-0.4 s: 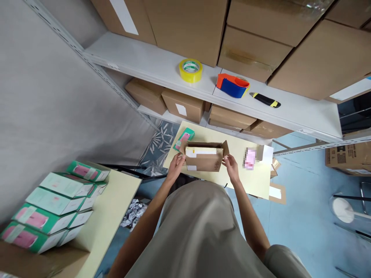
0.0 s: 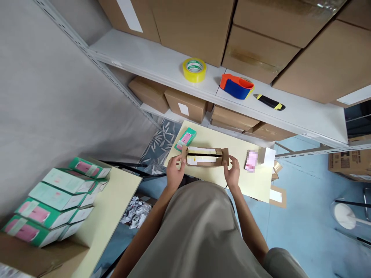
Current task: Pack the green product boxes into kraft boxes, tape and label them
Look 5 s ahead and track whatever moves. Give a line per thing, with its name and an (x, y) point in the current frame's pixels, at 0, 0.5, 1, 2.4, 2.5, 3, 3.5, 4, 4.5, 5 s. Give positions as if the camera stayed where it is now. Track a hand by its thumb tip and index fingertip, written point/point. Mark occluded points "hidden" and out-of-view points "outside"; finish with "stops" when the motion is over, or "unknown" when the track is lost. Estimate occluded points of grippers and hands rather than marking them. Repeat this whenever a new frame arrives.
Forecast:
small kraft cardboard box: (205, 158) (204, 157) (203, 153) (85, 227) (77, 233) (69, 235) (46, 243) stops
clear bubble wrap piece: hidden hidden hidden hidden hidden hidden outside outside outside (40, 244)
left hand: (185, 159)/(184, 155) (199, 163)/(198, 157) (195, 161)/(195, 160) (102, 253)/(84, 244) (85, 267)/(72, 256) outside outside outside outside (8, 272)/(13, 262)
right hand: (225, 160)/(226, 156) (210, 159)/(207, 158) (214, 148)/(211, 140) (97, 197)/(86, 186) (94, 199)/(85, 188) (82, 215)/(85, 202) (63, 232)/(67, 222) outside outside/(6, 248) (59, 228)/(75, 223)

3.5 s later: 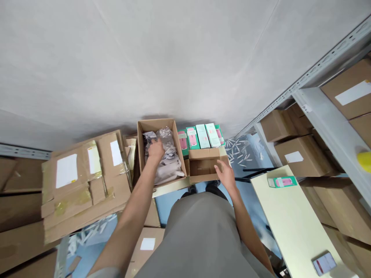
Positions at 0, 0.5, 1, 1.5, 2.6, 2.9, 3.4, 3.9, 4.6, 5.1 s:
small kraft cardboard box: (204, 165) (204, 165) (204, 165) (204, 165) (207, 163) (213, 169) (243, 185) (304, 215) (308, 217) (308, 217)
green product box with pink picture: (282, 181) (282, 181) (282, 181) (282, 181) (282, 181) (282, 181) (282, 181) (282, 181) (285, 178) (284, 172)
clear bubble wrap piece: (165, 139) (189, 154) (211, 168) (208, 161) (207, 164) (214, 168) (243, 183) (302, 211) (300, 210) (290, 209)
left hand: (162, 148)/(160, 142) (187, 156)/(177, 138) (206, 165)/(206, 167) (196, 161)/(194, 156) (202, 173)/(200, 166) (202, 175)/(198, 168) (230, 180)/(228, 176) (287, 204)/(284, 198) (279, 183)/(280, 175) (280, 177)/(280, 169)
right hand: (216, 166)/(215, 161) (202, 167)/(206, 150) (218, 161)/(217, 155) (220, 163)/(222, 166) (225, 162)/(228, 158) (234, 174)/(233, 176) (269, 197)/(263, 200) (335, 240)/(321, 240) (308, 218)/(304, 218) (298, 222)/(296, 223)

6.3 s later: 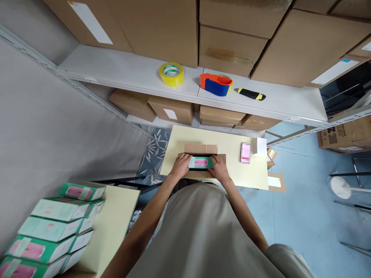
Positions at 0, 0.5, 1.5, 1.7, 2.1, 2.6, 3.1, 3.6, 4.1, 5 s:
small kraft cardboard box: (201, 161) (199, 161) (85, 246) (78, 257) (84, 250) (84, 250) (84, 250) (84, 250) (84, 250) (79, 255)
green product box with pink picture: (201, 163) (200, 163) (82, 253) (70, 268) (69, 266) (69, 266) (69, 266) (69, 266) (69, 266) (74, 263)
clear bubble wrap piece: hidden hidden outside outside outside outside outside (70, 260) (79, 255) (76, 259)
left hand: (186, 167)/(193, 158) (175, 162)/(174, 161) outside outside outside outside unknown
right hand: (210, 169)/(208, 157) (219, 162)/(220, 163) (99, 220)/(109, 215) (92, 227)/(104, 222) (87, 234)/(100, 226) (76, 239)/(90, 226) outside (83, 250)/(81, 246) (83, 248)/(85, 242) (110, 218)/(117, 216)

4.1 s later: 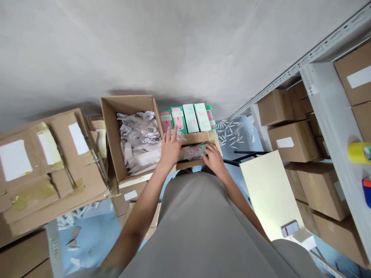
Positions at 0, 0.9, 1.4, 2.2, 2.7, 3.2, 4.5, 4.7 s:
small kraft cardboard box: (194, 151) (195, 153) (219, 162) (278, 191) (274, 188) (271, 189) stops
green product box with pink picture: (193, 153) (195, 155) (220, 163) (284, 196) (281, 191) hidden hidden hidden
clear bubble wrap piece: (193, 151) (196, 154) (220, 162) (284, 195) (282, 191) hidden hidden hidden
left hand: (183, 147)/(185, 143) (178, 155)/(177, 144) (205, 157)/(204, 155) (275, 182)/(274, 182) (273, 187)/(280, 177) (273, 184)/(273, 183) (346, 202)/(353, 206) (318, 195)/(323, 197)
right hand: (203, 154)/(201, 151) (217, 155)/(218, 158) (238, 175)/(237, 177) (293, 213)/(287, 211) (283, 207)/(286, 202) (285, 203)/(281, 202) (368, 195)/(370, 191) (363, 192)/outside

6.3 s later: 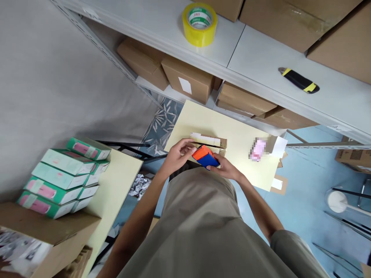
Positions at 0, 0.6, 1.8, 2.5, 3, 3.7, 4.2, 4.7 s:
orange and blue tape dispenser: (206, 157) (203, 155) (217, 160) (215, 147) (216, 148) (244, 152) (247, 154) (237, 151)
left hand: (196, 148)/(196, 143) (194, 149)/(192, 143) (188, 144)/(189, 144) (187, 138)/(186, 140) (192, 137)/(189, 130) (200, 140)/(200, 131) stops
right hand: (207, 167)/(208, 162) (204, 165)/(204, 158) (216, 162)/(220, 163) (211, 149)/(219, 151) (211, 151)/(220, 151) (240, 156)/(246, 159) (238, 156)/(246, 158) (230, 154)/(234, 153)

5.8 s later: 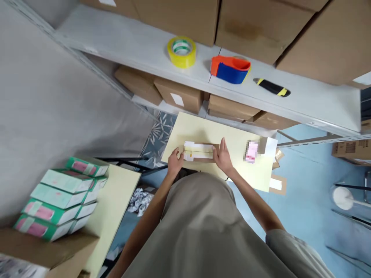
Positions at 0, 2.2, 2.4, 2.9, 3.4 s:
small kraft cardboard box: (200, 152) (217, 152) stops
left hand: (182, 152)/(181, 148) (212, 167)/(206, 158) (223, 168)/(219, 159) (257, 163)/(256, 156) (262, 160)/(262, 155)
right hand: (214, 146)/(222, 135) (253, 173)/(253, 166) (266, 167)/(267, 159) (263, 152)/(266, 140) (265, 151)/(264, 143)

